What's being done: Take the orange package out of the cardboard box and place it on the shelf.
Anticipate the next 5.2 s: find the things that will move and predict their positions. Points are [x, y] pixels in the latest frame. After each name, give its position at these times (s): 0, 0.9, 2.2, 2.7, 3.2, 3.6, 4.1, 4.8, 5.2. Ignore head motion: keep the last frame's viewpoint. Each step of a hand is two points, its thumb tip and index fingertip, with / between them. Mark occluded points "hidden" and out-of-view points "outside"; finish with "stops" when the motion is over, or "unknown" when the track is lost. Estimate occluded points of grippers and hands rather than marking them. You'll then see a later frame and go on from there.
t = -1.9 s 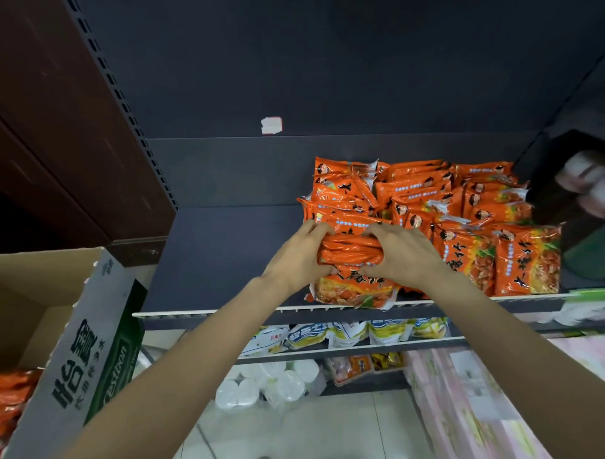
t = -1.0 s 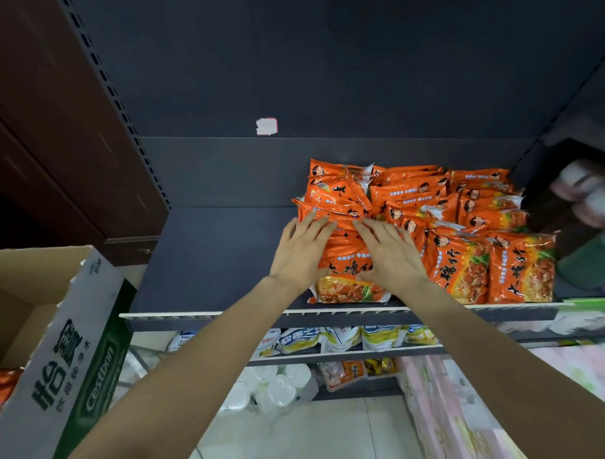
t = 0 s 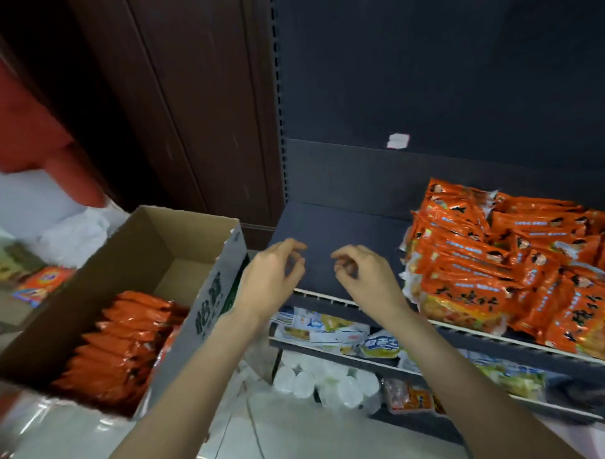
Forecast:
bunch of orange snack packets: [140, 314] [121, 314] [96, 249] [214, 233] [363, 217] [377, 203] [382, 210] [388, 203] [388, 203]
left hand: [301, 258]/[305, 247] [124, 318]/[140, 293] [95, 254]/[82, 192] [195, 221]/[196, 171] [345, 208]/[340, 171] [364, 193]/[361, 166] [373, 195]/[374, 172] [294, 207]/[297, 199] [132, 274]/[138, 268]
right hand: [337, 266]/[329, 257] [141, 327]/[156, 301] [134, 228]/[128, 222] [257, 213]/[249, 195] [399, 202]/[397, 188] [410, 188]/[407, 181] [399, 194]/[403, 176] [324, 220]/[315, 211] [180, 260]/[173, 255]

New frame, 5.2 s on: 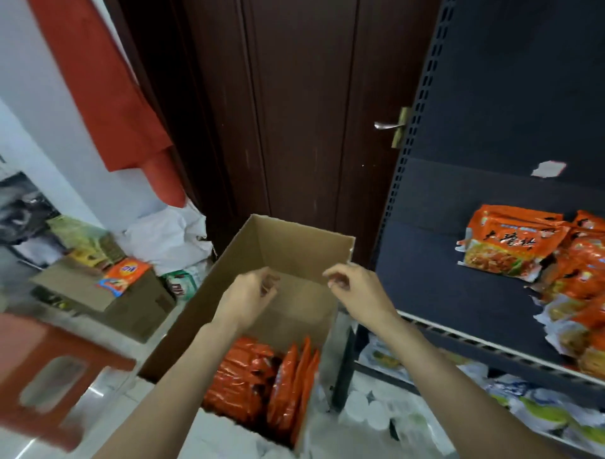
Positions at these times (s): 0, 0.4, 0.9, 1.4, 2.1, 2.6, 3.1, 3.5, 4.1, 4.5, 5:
bunch of orange snack packets: [246, 360] [246, 360] [256, 346] [259, 339] [253, 289] [413, 272] [525, 263] [510, 259] [488, 265] [508, 263] [513, 257]
left hand: [275, 288]/[278, 282] [238, 339]/[247, 319] [243, 346]/[256, 323] [246, 348]/[257, 318] [242, 253]/[253, 240] [402, 270]/[416, 204] [513, 268]/[503, 229] [509, 261]/[495, 233] [485, 253]/[480, 210] [498, 245]/[497, 204] [470, 234]/[469, 224]
right hand: [330, 280]/[320, 273] [258, 337]/[261, 323] [261, 351]/[268, 328] [267, 354]/[270, 323] [277, 256]/[272, 250] [438, 221]/[432, 216] [539, 256]/[560, 212] [528, 240]/[538, 217] [507, 259]/[515, 223] [533, 256]/[539, 224] [489, 249]/[482, 231]

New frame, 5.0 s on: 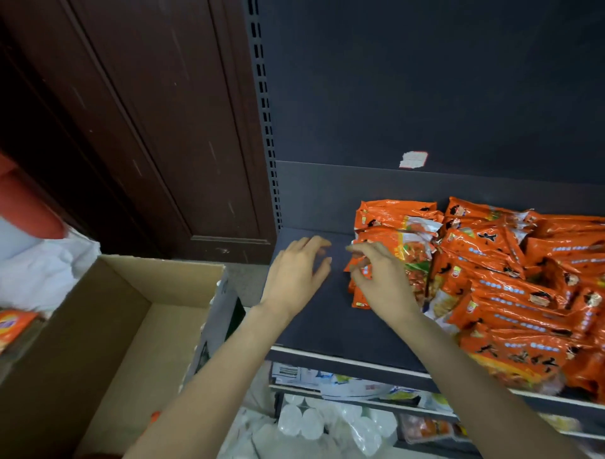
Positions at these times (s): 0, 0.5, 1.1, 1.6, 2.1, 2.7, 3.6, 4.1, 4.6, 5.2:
bunch of orange snack packets: outside outside outside [93, 450] [107, 378] [389, 316] [384, 303] [391, 295] stops
left hand: [328, 255]/[329, 242] [157, 343]/[165, 327] [158, 445]/[174, 408] [99, 395]/[98, 388] [75, 312]/[76, 299] [362, 306]/[366, 265] [359, 283]/[358, 255] [211, 346]/[216, 333] [156, 435]/[172, 401] [151, 430]/[155, 423]
right hand: [352, 267]/[345, 247] [177, 367]/[199, 328] [144, 447]/[181, 379] [128, 426]/[158, 365] [93, 397]/[121, 315] [401, 326]/[396, 276] [392, 283]/[389, 258] [246, 363]/[243, 342] [140, 449]/[172, 386] [144, 451]/[174, 389]

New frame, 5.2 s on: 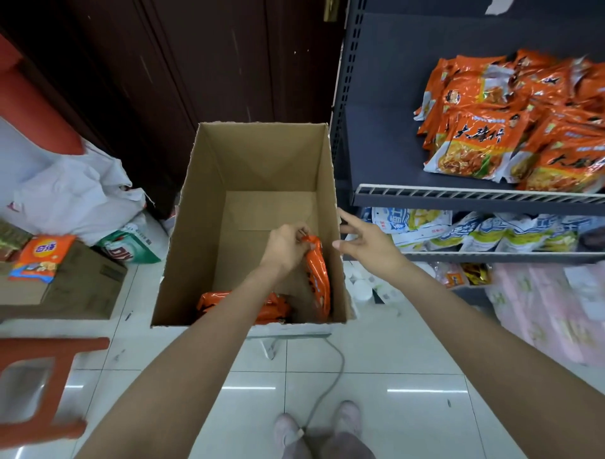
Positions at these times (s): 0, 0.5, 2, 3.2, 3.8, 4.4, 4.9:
orange snack packet: [318, 274] [321, 183] [485, 158] [475, 156] stops
bunch of orange snack packets: [263, 309] [263, 309] [263, 309] [263, 309] [240, 295] [242, 291] [245, 273]
left hand: [311, 244]/[312, 239] [308, 131]/[313, 126] [476, 131]/[462, 131] [173, 303]/[163, 255] [171, 301]/[162, 258] [169, 286]/[160, 253] [168, 271]/[161, 245]
right hand: [332, 241]/[336, 203] [340, 177]/[354, 131] [513, 135]/[502, 119] [224, 307]/[225, 267] [221, 299]/[224, 268] [237, 311]/[228, 261] [238, 281]/[241, 242]

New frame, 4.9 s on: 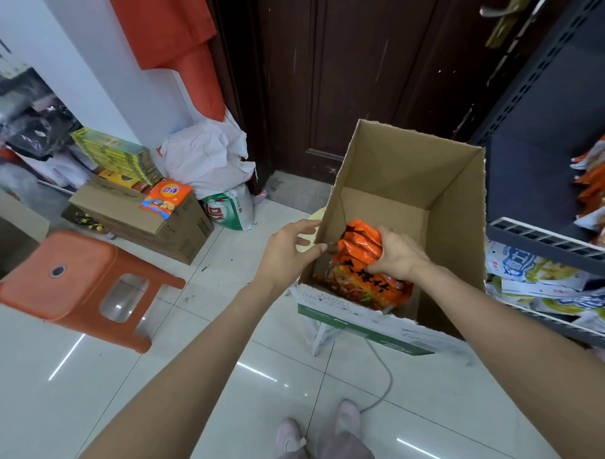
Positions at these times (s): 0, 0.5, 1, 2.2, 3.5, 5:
bunch of orange snack packets: [366, 266] [518, 176] outside [581, 134] [576, 123] [577, 112]
left hand: [325, 241]/[321, 217] [481, 178]/[475, 90] outside [561, 131]/[565, 99] [558, 119]/[583, 89] outside
right hand: [362, 271]/[370, 236] [508, 178]/[557, 125] outside [589, 143]/[595, 97] [587, 127]/[593, 95] outside

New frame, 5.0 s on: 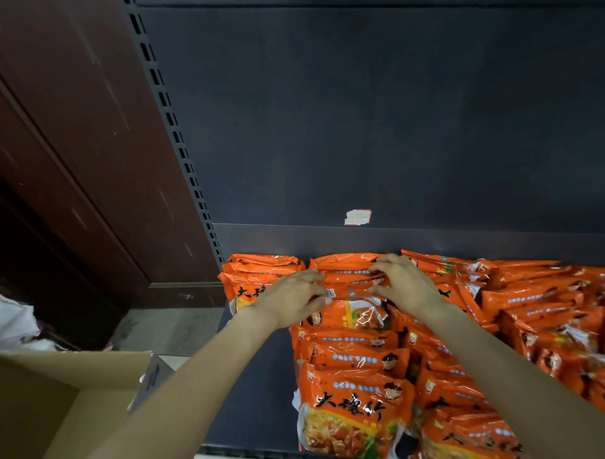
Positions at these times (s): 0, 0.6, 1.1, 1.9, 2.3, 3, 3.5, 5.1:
bunch of orange snack packets: [348, 308] [348, 308] [348, 308] [345, 296] [343, 294] [342, 305] [335, 311] [348, 302]
left hand: [329, 298]/[328, 292] [333, 288]/[338, 267] [334, 290]/[340, 263] [324, 270]/[333, 265] [322, 274]/[328, 276] [307, 306]/[312, 298] [302, 295]/[307, 291] [335, 380]/[323, 315]
right hand: [367, 286]/[366, 264] [387, 268]/[376, 246] [375, 269]/[363, 251] [368, 281]/[362, 271] [366, 281]/[363, 275] [381, 290]/[370, 288] [346, 299]/[348, 297] [365, 327]/[358, 301]

